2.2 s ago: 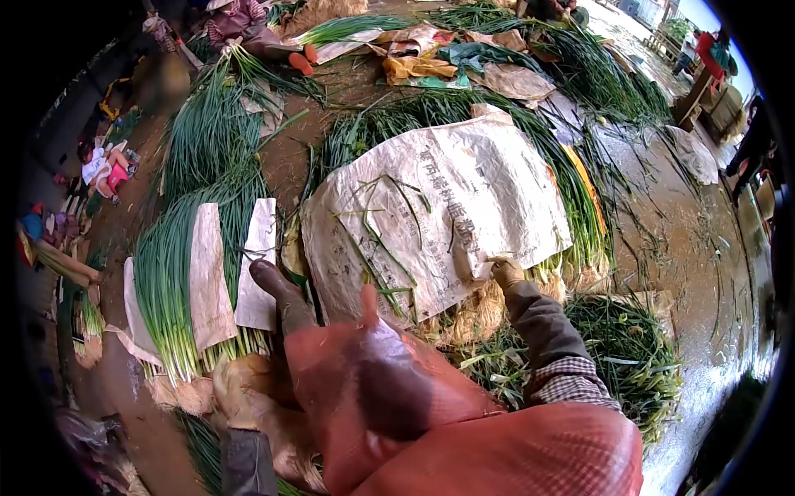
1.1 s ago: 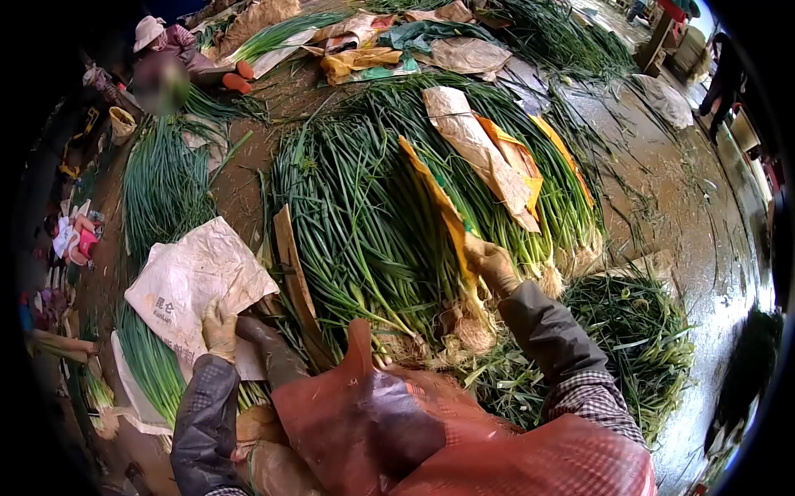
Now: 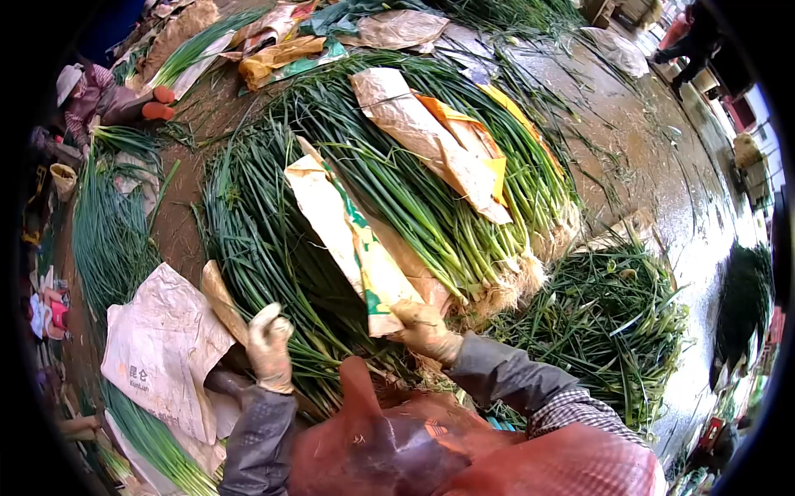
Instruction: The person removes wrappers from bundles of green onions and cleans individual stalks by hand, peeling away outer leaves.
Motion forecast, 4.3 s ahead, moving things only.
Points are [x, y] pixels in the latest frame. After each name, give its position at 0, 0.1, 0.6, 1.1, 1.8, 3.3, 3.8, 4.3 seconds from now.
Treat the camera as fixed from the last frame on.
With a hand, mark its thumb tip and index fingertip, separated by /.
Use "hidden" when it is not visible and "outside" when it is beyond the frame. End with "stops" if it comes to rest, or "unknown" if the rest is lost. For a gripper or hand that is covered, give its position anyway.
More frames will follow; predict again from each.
tan and yellow wrapper with green print: [350, 242] [351, 234] [372, 240] [376, 219] [376, 219] hidden hidden hidden
beige sack wrapper: [422, 139] [422, 139] [428, 129] [408, 131] [387, 130] [515, 190] hidden hidden
orange printed wrapper: [470, 136] [470, 136] [465, 133] [455, 160] [436, 190] [363, 205] [305, 305] [305, 305]
large bundle of green onions: [509, 155] [509, 155] [509, 155] [509, 155] [496, 156] [368, 186] [381, 217] [381, 217]
left hand: [285, 320]/[279, 310] [379, 294]/[370, 270] [421, 289]/[418, 279] [467, 232]/[451, 211] [446, 234]/[425, 211] [311, 343]/[307, 325] [292, 376]/[283, 362] outside
right hand: [388, 326]/[386, 312] [390, 323]/[384, 312] [504, 174]/[498, 172] [476, 210]/[475, 210] [556, 185]/[562, 191] [436, 214]/[445, 213] [548, 255]/[551, 251] [536, 304]/[531, 298]

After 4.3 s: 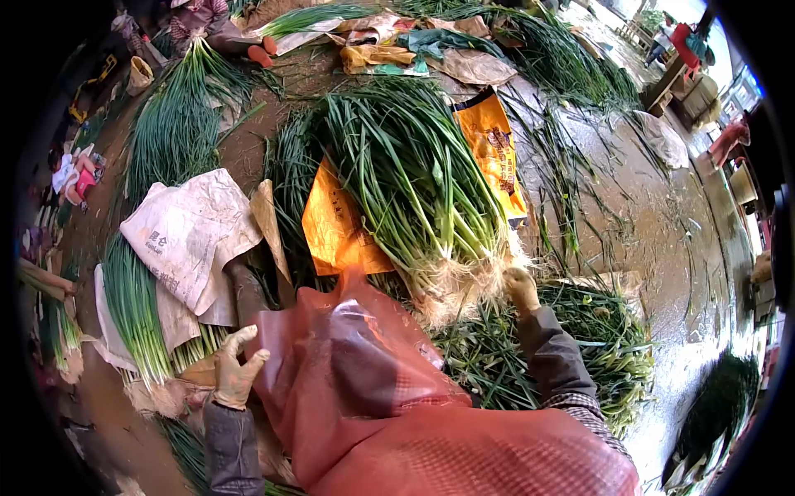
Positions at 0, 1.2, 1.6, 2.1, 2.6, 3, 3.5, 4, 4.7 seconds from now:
small bunch of green onions: hidden [429, 282] [433, 289] [425, 294] [415, 306] [405, 312] stops
left hand: [268, 356]/[252, 332] [441, 351]/[440, 338] [440, 357]/[438, 333] [433, 352]/[443, 347] [443, 356]/[452, 352] stops
right hand: [508, 281]/[505, 277] [428, 312]/[444, 313] [425, 303]/[435, 301] [431, 363]/[426, 353] [432, 344]/[420, 333] [540, 385]/[541, 380] [447, 365]/[447, 364] [482, 371]/[487, 375] [473, 339]/[466, 343]

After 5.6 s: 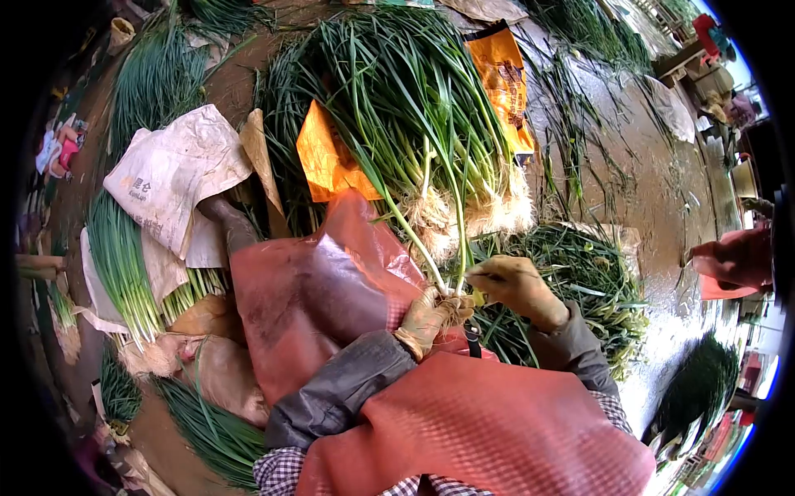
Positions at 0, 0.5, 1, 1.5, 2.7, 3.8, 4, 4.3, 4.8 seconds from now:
small bunch of green onions: [422, 248] [416, 235] [361, 215] [401, 235] [398, 239] [382, 222] [395, 222] [387, 241] [398, 245]
single green onion stalk: hidden hidden [421, 167] [446, 212] hidden hidden hidden hidden hidden
single green onion stalk: hidden hidden hidden hidden hidden [463, 136] [399, 191] [400, 191] [403, 203]
left hand: [456, 301]/[459, 292] [451, 261]/[479, 273] [416, 258]/[413, 240] [458, 294]/[462, 278] [434, 285]/[463, 282] [437, 277]/[448, 263] [443, 271]/[448, 257] [437, 285]/[449, 280] [430, 295]/[444, 286]
right hand: [471, 285]/[469, 279] [555, 334]/[554, 333] [421, 198]/[421, 204] [455, 240]/[446, 245] [486, 243]/[495, 220] [498, 177]/[495, 181] [445, 250]/[441, 255] [401, 214]/[394, 220] [488, 283]/[478, 289]

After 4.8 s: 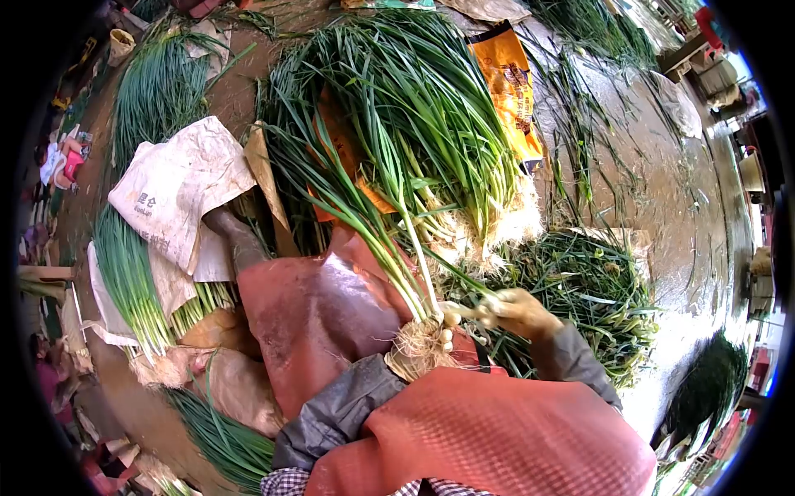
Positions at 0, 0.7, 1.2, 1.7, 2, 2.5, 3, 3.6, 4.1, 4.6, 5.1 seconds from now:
small bunch of green onions: [404, 267] [413, 263] [412, 266] [413, 268] [415, 269] [416, 264] [387, 248] [407, 247] [376, 233] [385, 237] [396, 240]
single green onion stalk: hidden [472, 221] [447, 222] [457, 225] [452, 222] [457, 221] hidden hidden hidden hidden hidden
thin green onion shoots: hidden hidden [477, 221] [521, 251] [507, 252] [572, 275] hidden hidden hidden hidden hidden
left hand: [436, 317]/[451, 307] [455, 306]/[460, 295] [464, 319]/[467, 301] [455, 312]/[461, 308] [462, 314]/[465, 303] [459, 312]/[466, 291] [446, 305]/[447, 289] [454, 298]/[471, 293] [425, 310]/[441, 283] [433, 305]/[441, 283] [444, 290]/[456, 289]
right hand: [496, 304]/[486, 309] [481, 261]/[473, 266] [465, 257]/[463, 268] [507, 309]/[498, 298] [491, 301]/[488, 302] [583, 353]/[582, 353] [459, 206]/[460, 196] [552, 324]/[556, 327] [497, 124]/[493, 125] [499, 157]/[504, 158] [450, 247]/[443, 249]

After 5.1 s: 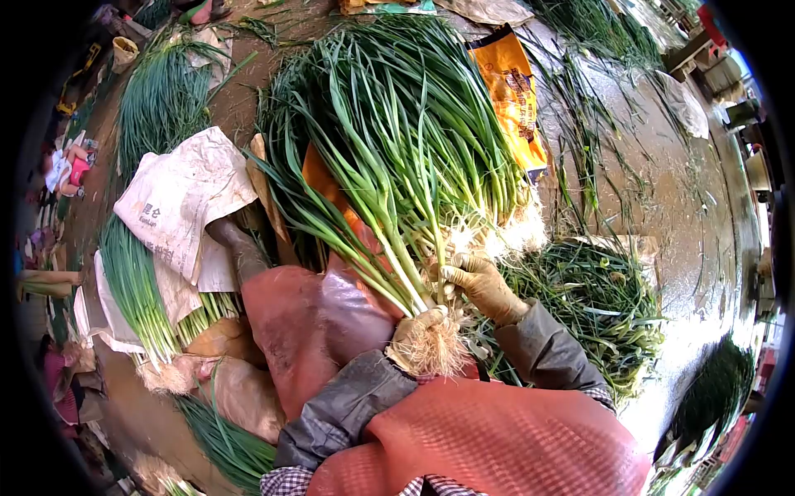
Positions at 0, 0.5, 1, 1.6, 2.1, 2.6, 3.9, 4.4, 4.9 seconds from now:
left hand: [439, 311]/[451, 309] [427, 318]/[441, 305] [429, 323]/[438, 306] [434, 319]/[446, 304] [430, 324]/[442, 310] [427, 323]/[439, 311] [443, 329]/[453, 307] [446, 322]/[465, 316] [438, 329]/[456, 315]
right hand: [445, 268]/[439, 269] [467, 295]/[458, 293] [444, 231]/[454, 226] [493, 276]/[482, 277] [491, 315]/[490, 320] [451, 285]/[438, 290] [513, 212]/[515, 221] [468, 290]/[463, 281] [440, 268]/[429, 266]

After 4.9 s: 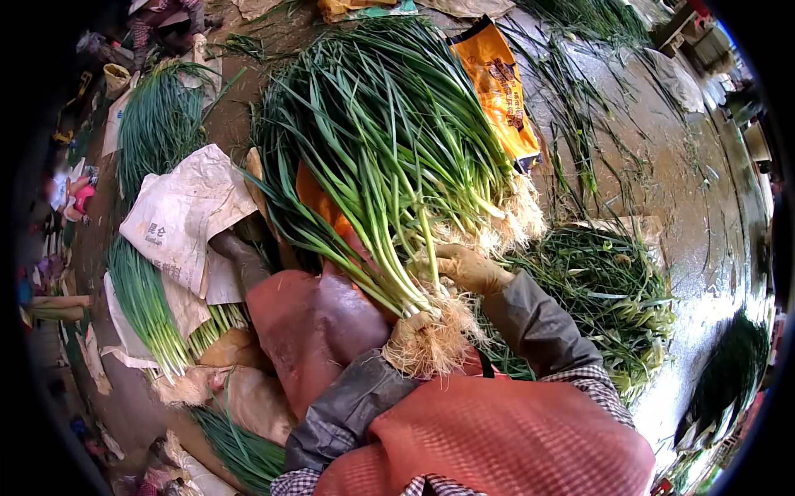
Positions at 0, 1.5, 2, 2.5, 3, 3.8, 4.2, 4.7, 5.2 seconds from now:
small bunch of green onions: [388, 260] [381, 265] [360, 259] [372, 256] [379, 259] [371, 266] [369, 264] [374, 266] [380, 267]
green onion outer leaf: hidden hidden hidden hidden hidden [486, 240] [503, 271] hidden hidden
left hand: [431, 322]/[450, 308] [418, 326]/[438, 304] [415, 315]/[421, 287] [422, 312]/[437, 288] [433, 309]/[445, 287] [415, 320]/[429, 301] [410, 321]/[431, 301] [416, 318]/[428, 298] [416, 316]/[431, 304]
right hand: [429, 261]/[421, 261] [472, 323]/[474, 323] [554, 313]/[555, 311] [459, 203]/[459, 207] [438, 241]/[439, 241] [481, 288]/[477, 284] [529, 327]/[529, 329] [439, 301]/[434, 294] [424, 276]/[422, 282]

